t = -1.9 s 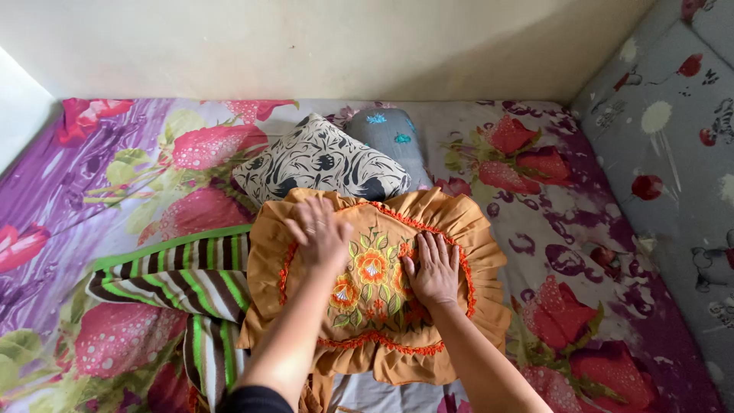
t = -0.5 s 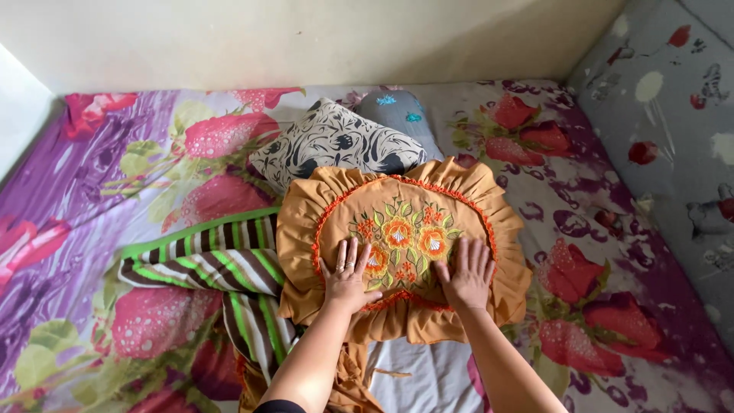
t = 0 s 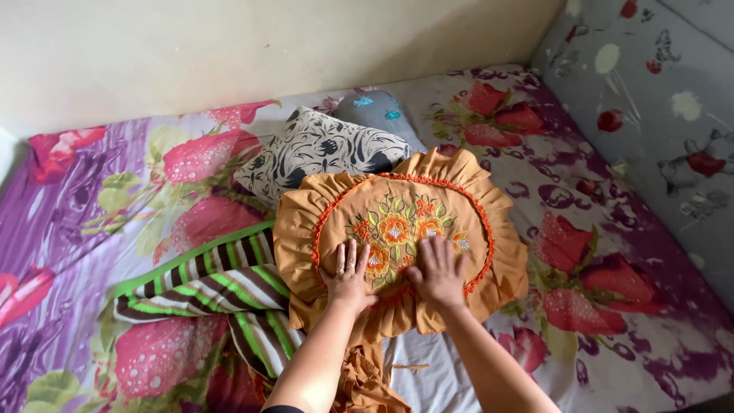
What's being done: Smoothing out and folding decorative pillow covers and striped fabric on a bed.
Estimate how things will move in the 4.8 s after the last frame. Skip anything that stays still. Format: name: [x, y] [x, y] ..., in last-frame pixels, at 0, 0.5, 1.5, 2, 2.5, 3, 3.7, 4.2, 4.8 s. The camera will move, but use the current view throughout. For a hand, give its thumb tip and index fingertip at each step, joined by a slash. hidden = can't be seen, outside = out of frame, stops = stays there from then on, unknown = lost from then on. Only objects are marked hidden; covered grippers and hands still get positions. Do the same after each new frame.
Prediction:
orange ruffled pillow with embroidered flowers: [400, 241] [397, 240] [417, 256] [434, 280] [460, 288] [449, 299] [465, 320] [464, 308] [469, 307]
left hand: [372, 299]/[368, 242] [379, 308]/[363, 246] [460, 336]/[451, 312] [371, 202]/[354, 192] [391, 215]/[394, 207] [373, 319]/[380, 283] [400, 279]/[392, 295] [481, 232]/[485, 212] [466, 208]/[476, 197]
right hand: [408, 270]/[420, 237] [467, 251]/[500, 280] [469, 287]/[469, 277] [503, 290]/[489, 265] [565, 297]/[526, 244] [576, 225]/[569, 203] [493, 300]/[492, 287] [505, 252]/[502, 255] [507, 259]/[490, 256]

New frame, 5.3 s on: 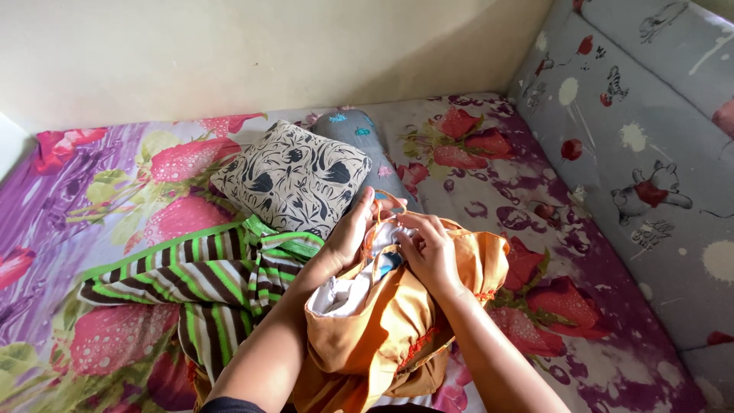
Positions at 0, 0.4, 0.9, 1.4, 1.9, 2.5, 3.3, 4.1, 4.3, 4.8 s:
left hand: [368, 189]/[403, 207] [369, 193]/[390, 207] [370, 209]/[383, 190] [370, 217]/[384, 179] [372, 217]/[392, 189] [370, 210]/[391, 173] [366, 204]/[377, 169] [376, 203]/[387, 170] [367, 198]/[374, 172] [367, 216]/[366, 210]
right hand: [400, 234]/[402, 218] [421, 226]/[423, 223] [405, 232]/[401, 220] [392, 243]/[387, 232] [401, 254]/[395, 246] [401, 264]/[387, 258] [389, 245]/[389, 238] [375, 242]/[381, 236] [399, 243]/[394, 240] [402, 249]/[401, 224]

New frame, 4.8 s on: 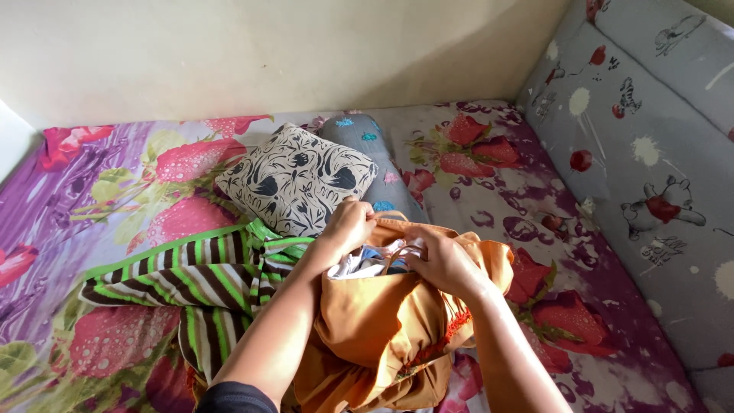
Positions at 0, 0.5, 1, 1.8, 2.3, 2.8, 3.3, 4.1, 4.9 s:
left hand: [372, 223]/[370, 217] [405, 214]/[403, 214] [412, 224]/[411, 219] [407, 213]/[406, 213] [400, 229]/[394, 231] [388, 257]/[388, 259] [384, 262]/[382, 265] [419, 224]/[417, 219] [425, 257]/[421, 260]
right hand: [407, 258]/[406, 232] [428, 211]/[423, 212] [420, 216]/[412, 217] [416, 224]/[416, 210] [443, 212]/[436, 205] [449, 220]/[442, 213] [451, 221]/[444, 213] [424, 233]/[418, 232] [431, 218]/[433, 185]

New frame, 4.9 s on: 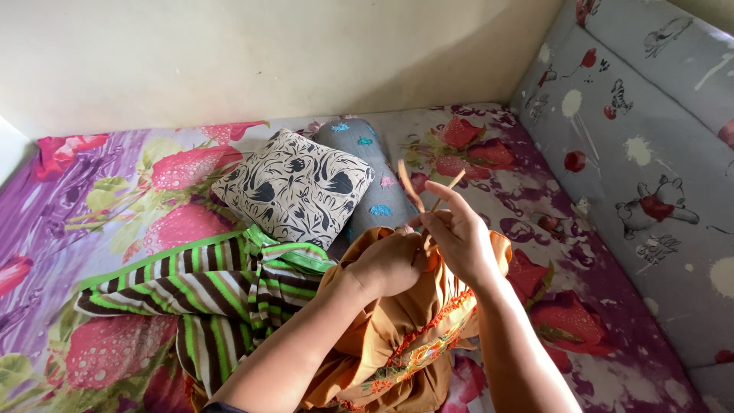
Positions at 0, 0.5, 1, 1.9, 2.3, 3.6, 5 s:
orange ruffled pillow with embroidered flowers: [404, 318] [404, 317] [401, 315] [401, 315] [401, 315] [396, 312] [396, 286]
left hand: [421, 257]/[417, 260] [413, 234]/[411, 251] [407, 220]/[403, 235] [413, 236]/[409, 231] [414, 242]/[412, 232] [421, 278]/[400, 255] [333, 287]/[338, 299]
right hand: [426, 217]/[429, 185] [427, 234]/[422, 187] [413, 243]/[413, 229] [429, 238]/[421, 238] [431, 230]/[420, 230] [429, 216]/[425, 209] [451, 231]/[447, 234]

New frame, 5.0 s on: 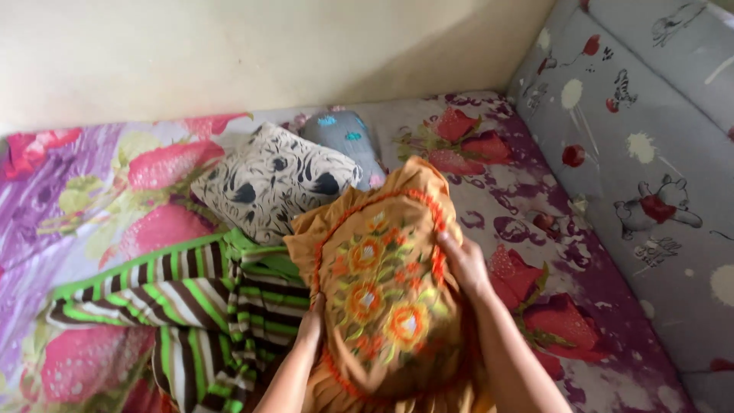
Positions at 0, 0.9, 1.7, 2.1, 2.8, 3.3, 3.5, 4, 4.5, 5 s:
orange ruffled pillow with embroidered flowers: [384, 293] [403, 313] stops
left hand: [319, 294]/[325, 304] [418, 343]/[376, 307] [416, 344]/[366, 303] [413, 340]/[367, 301] [409, 347]/[383, 326] [434, 373]/[389, 332] [431, 380]/[388, 331] [428, 382]/[389, 335] [425, 378]/[375, 335] [423, 377]/[370, 338]
right hand: [440, 237]/[436, 238] [375, 295]/[375, 257] [385, 264]/[392, 239] [382, 314]/[377, 284] [416, 345]/[409, 318] [413, 332]/[418, 297] [412, 333]/[417, 299] [417, 335]/[421, 302] [431, 326]/[454, 290] [436, 342]/[445, 302]

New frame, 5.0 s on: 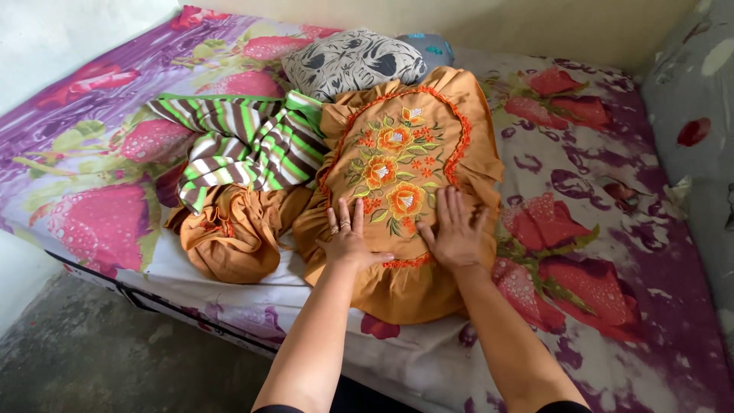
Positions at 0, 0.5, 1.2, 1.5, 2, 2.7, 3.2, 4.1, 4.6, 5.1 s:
orange ruffled pillow with embroidered flowers: [398, 186] [398, 186] [398, 186] [398, 186] [403, 184] [394, 216] [394, 218] [394, 218] [399, 223] [421, 228]
left hand: [393, 259]/[357, 197] [389, 260]/[353, 202] [388, 260]/[349, 203] [389, 258]/[350, 201] [390, 251]/[351, 201] [433, 231]/[397, 193] [429, 236]/[400, 197] [430, 244]/[402, 203] [361, 238]/[307, 218] [333, 224]/[323, 218]
right hand: [418, 222]/[442, 187] [400, 244]/[414, 207] [403, 256]/[423, 214] [423, 237]/[453, 208] [456, 226]/[469, 227] [427, 261]/[436, 267] [411, 202]/[421, 172] [442, 172]/[473, 156] [475, 198]/[489, 175] [505, 244]/[504, 219]

